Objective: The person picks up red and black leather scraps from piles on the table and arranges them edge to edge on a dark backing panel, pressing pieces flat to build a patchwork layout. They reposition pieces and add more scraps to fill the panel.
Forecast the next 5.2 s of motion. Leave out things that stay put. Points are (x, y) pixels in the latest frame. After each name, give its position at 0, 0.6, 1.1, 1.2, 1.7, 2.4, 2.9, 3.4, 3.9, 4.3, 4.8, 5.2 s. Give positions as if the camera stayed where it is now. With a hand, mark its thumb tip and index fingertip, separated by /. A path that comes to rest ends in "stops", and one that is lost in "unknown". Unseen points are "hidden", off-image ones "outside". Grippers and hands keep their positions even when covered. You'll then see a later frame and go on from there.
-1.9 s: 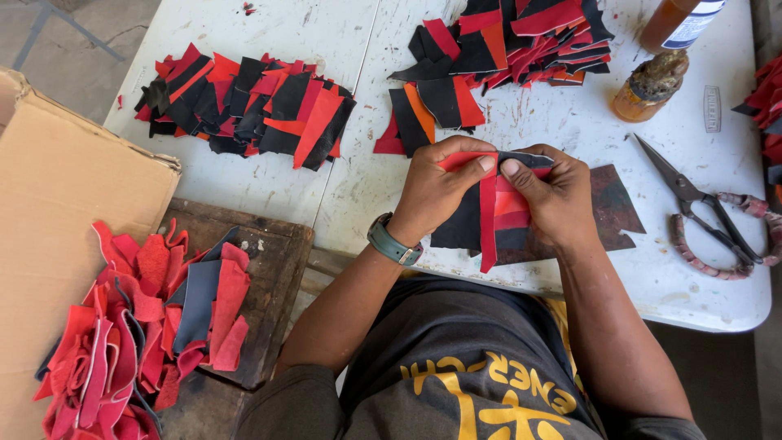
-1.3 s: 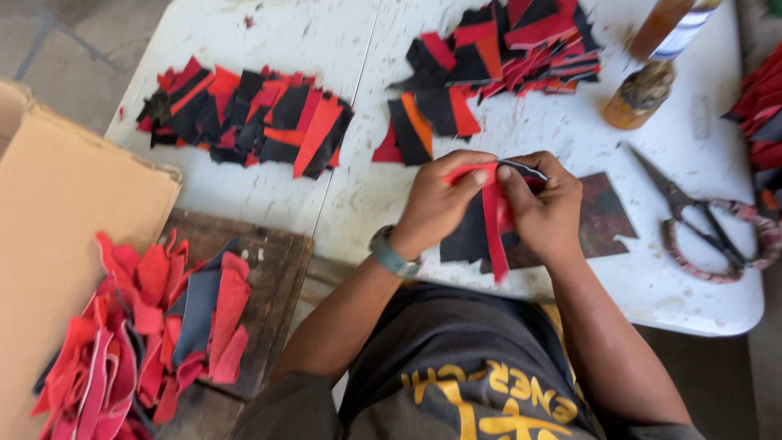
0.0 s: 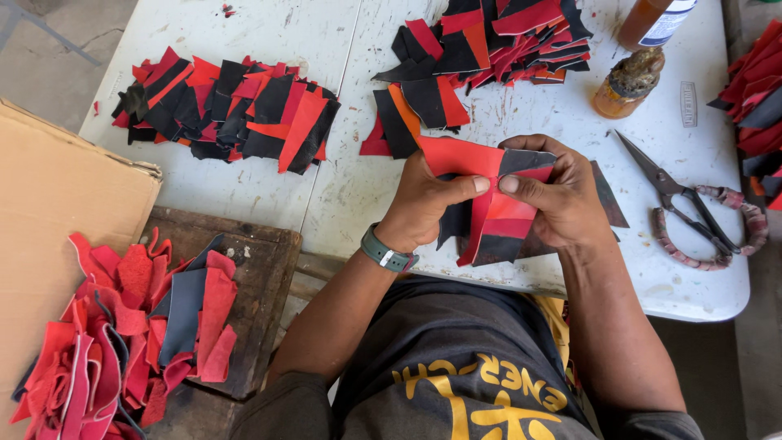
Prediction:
red and black leather patchwork piece: (491, 196) (481, 191) (481, 186) (481, 182) (481, 157) (489, 185) (494, 170) (499, 170) (499, 170) (500, 168) (489, 165) (499, 171)
left hand: (482, 183)/(483, 162) (470, 169)/(471, 156) (478, 169)/(479, 153) (477, 168)/(478, 152) (482, 158)/(477, 146) (478, 165)/(482, 148) (477, 190)/(480, 168) (486, 183)/(486, 165) (489, 179)/(485, 156) (491, 177)/(484, 152) (483, 183)/(483, 167) (486, 198)/(486, 165)
right hand: (503, 183)/(505, 151) (505, 168)/(529, 128) (496, 185)/(498, 170) (497, 183)/(501, 168) (508, 163)/(510, 160) (538, 189)/(521, 176) (517, 196)/(509, 179) (517, 187)/(511, 172) (513, 185)/(510, 169) (511, 183)/(508, 169) (500, 184)/(495, 169) (504, 201)/(503, 175)

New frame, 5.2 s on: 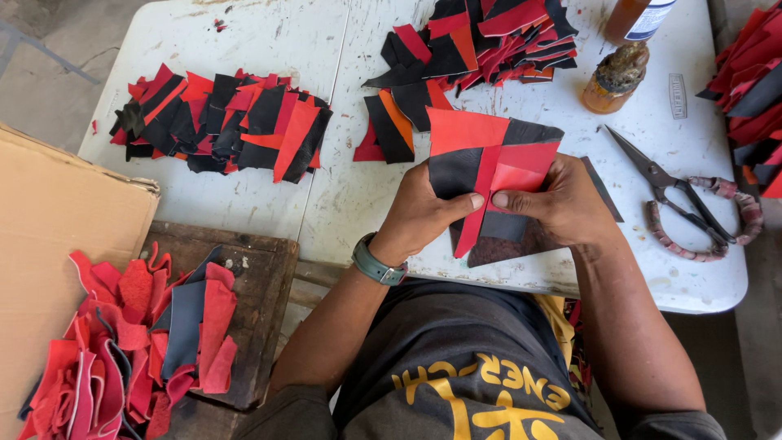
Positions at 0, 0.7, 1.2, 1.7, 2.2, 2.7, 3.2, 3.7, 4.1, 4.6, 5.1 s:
red and black leather patchwork piece: (491, 171) (479, 157) (487, 151) (480, 151) (484, 149) (496, 149) (540, 134) (516, 200) (523, 195) stops
left hand: (480, 198)/(478, 165) (465, 212)/(475, 179) (476, 199)/(474, 172) (473, 195)/(470, 171) (476, 208)/(474, 169) (499, 203)/(493, 171) (515, 165)/(510, 145) (492, 212)/(455, 163) (517, 239)/(508, 190) stops
right hand: (499, 200)/(496, 175) (497, 199)/(495, 152) (497, 199)/(494, 163) (486, 197)/(486, 164) (491, 209)/(493, 159) (506, 203)/(507, 169) (542, 174)/(541, 154) (568, 198)/(582, 170) (542, 201)/(537, 197) (544, 199)/(539, 193) (539, 192)/(534, 191)

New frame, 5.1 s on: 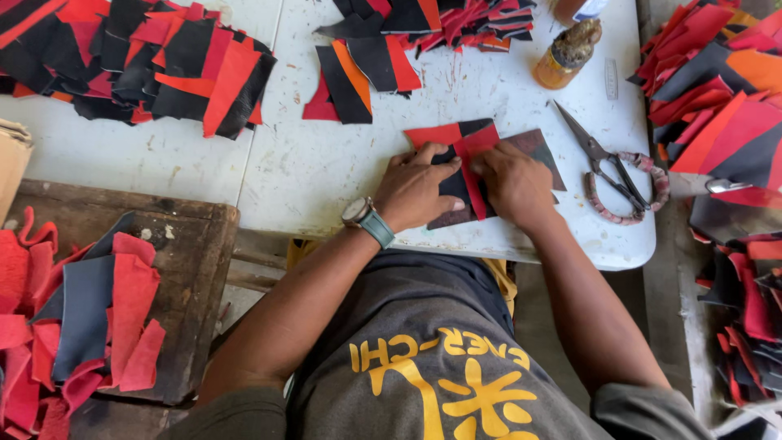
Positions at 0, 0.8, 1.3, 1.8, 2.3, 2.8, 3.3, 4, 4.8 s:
red and black leather patchwork piece: (466, 165) (463, 166) (460, 163) (461, 167) (462, 169) (461, 166) (459, 170) (456, 172) (449, 170)
left hand: (458, 207)/(456, 160) (448, 207)/(455, 162) (442, 205)/(449, 160) (443, 208)/(450, 161) (447, 209)/(453, 163) (445, 208)/(451, 162) (450, 179)/(450, 168) (442, 179)/(440, 175) (414, 147)/(409, 147)
right hand: (483, 164)/(478, 163) (467, 196)/(469, 163) (471, 194)/(468, 163) (482, 168)/(482, 155) (476, 169)/(477, 165) (471, 175)/(473, 168) (493, 155)/(494, 155) (470, 182)/(469, 164) (469, 182)/(466, 162)

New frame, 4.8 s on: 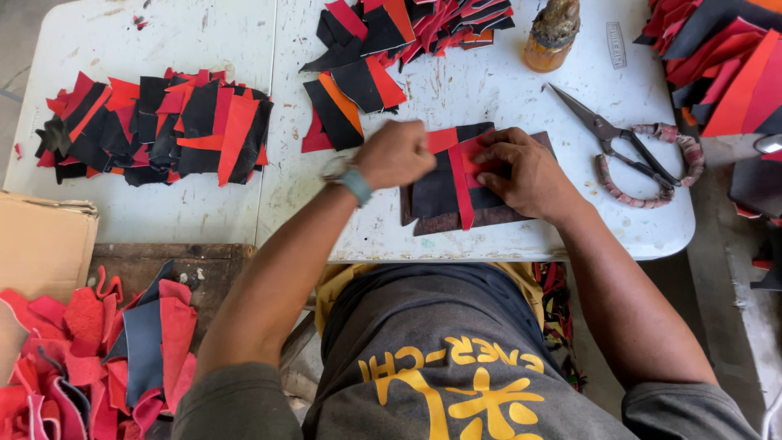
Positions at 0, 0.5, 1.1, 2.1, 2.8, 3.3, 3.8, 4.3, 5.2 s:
red and black leather patchwork piece: (459, 171) (462, 170) (476, 155) (481, 153) (482, 152) (474, 164) (477, 146) (453, 120) (456, 147)
left hand: (422, 154)/(418, 154) (414, 211)/(397, 214) (457, 197)/(452, 156) (461, 195)/(454, 155) (461, 185)/(443, 137) (470, 156)/(472, 137) (470, 151)/(470, 147) (443, 128)/(446, 116) (441, 140)/(448, 125)
right hand: (482, 179)/(477, 160) (485, 155)/(501, 111) (493, 138)/(489, 138) (501, 144)/(492, 144) (516, 139)/(510, 130) (497, 181)/(506, 136) (497, 148)/(501, 140) (484, 159)/(489, 157) (541, 152)/(530, 160)

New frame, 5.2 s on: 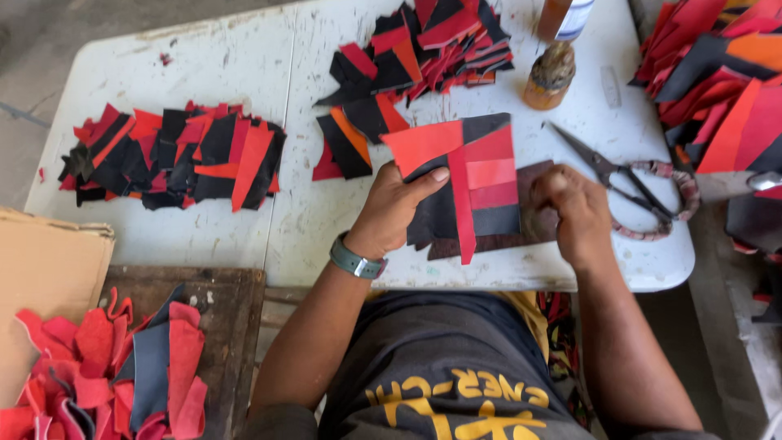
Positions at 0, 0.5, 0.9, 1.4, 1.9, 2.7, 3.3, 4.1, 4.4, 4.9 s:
red and black leather patchwork piece: (461, 181) (488, 194) (482, 202) (475, 188) (483, 196) (480, 192) (478, 192) (477, 203) (471, 202) (464, 199)
left hand: (447, 174)/(453, 160) (483, 195)/(479, 168) (476, 203)/(473, 173) (475, 204)/(470, 170) (480, 221)/(483, 186) (476, 214)/(477, 165) (472, 209)/(469, 175) (466, 231)/(465, 185) (467, 222)/(461, 172) (459, 211)/(455, 182)
right hand: (543, 187)/(532, 194) (500, 196)/(515, 155) (490, 200)/(500, 169) (487, 207)/(493, 160) (498, 220)/(500, 181) (499, 213)/(496, 169) (494, 212)/(491, 195) (487, 233)/(480, 205) (488, 230)/(484, 190) (479, 217)/(471, 205)

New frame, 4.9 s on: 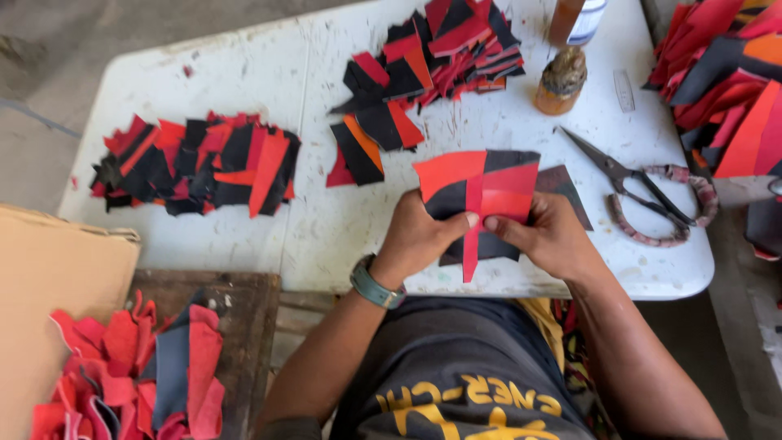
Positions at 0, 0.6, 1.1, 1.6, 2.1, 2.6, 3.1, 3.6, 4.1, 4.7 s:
red and black leather patchwork piece: (477, 205) (466, 196) (473, 196) (474, 202) (445, 216) (478, 214) (482, 210) (482, 210) (484, 199) (488, 200)
left hand: (471, 217)/(467, 189) (456, 207)/(459, 187) (473, 205)/(468, 186) (442, 185)/(447, 171) (477, 185)/(468, 171) (488, 226)/(504, 202) (494, 232)/(506, 202) (493, 233)/(505, 200) (494, 223)/(505, 184) (499, 225)/(509, 185)
right hand: (491, 224)/(484, 211) (499, 211)/(488, 202) (507, 207)/(494, 197) (530, 186)/(504, 187) (529, 275)/(523, 273) (509, 237)/(507, 230) (508, 240)/(508, 236) (507, 249)/(508, 242) (521, 225)/(516, 214) (507, 241)/(508, 235)

